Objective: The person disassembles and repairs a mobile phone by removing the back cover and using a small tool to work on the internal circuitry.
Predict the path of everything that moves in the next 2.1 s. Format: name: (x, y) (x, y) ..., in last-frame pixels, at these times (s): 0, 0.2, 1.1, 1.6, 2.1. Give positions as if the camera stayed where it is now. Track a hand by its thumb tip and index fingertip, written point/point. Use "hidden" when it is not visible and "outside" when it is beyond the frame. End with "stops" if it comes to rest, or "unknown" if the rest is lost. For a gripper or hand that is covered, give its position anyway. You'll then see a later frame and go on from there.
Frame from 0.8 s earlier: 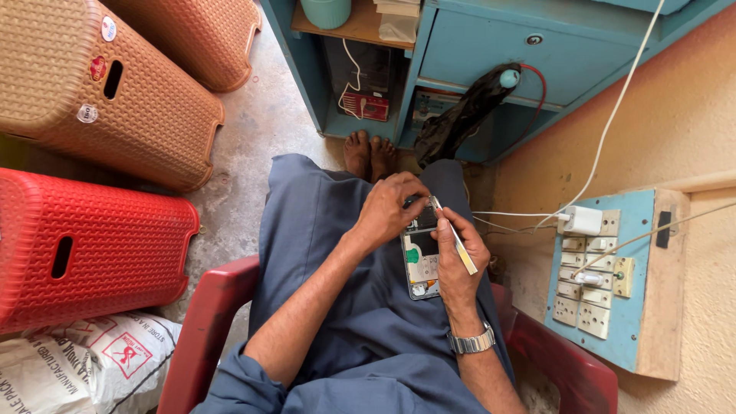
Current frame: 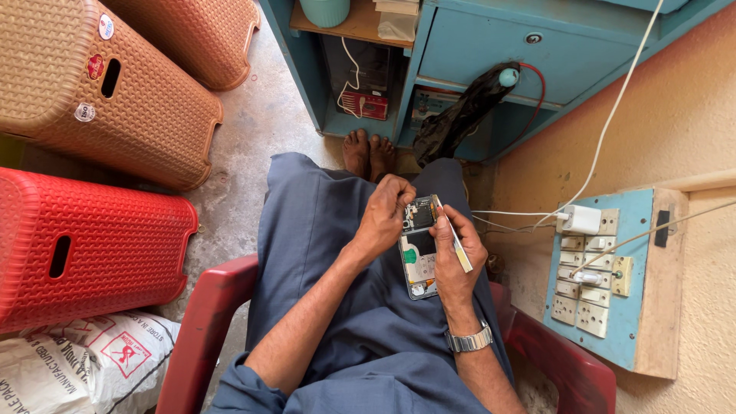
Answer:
thin flat metal tool: (457, 241) (456, 242) (454, 245) (454, 242) (439, 241)
left hand: (407, 194)/(407, 194) (393, 179)/(391, 182) (411, 188)/(410, 184) (410, 224)/(400, 205) (411, 233)/(407, 214)
right hand: (440, 220)/(443, 207) (440, 219)/(443, 206) (436, 223)/(436, 209) (437, 219)/(437, 210) (421, 221)/(421, 213)

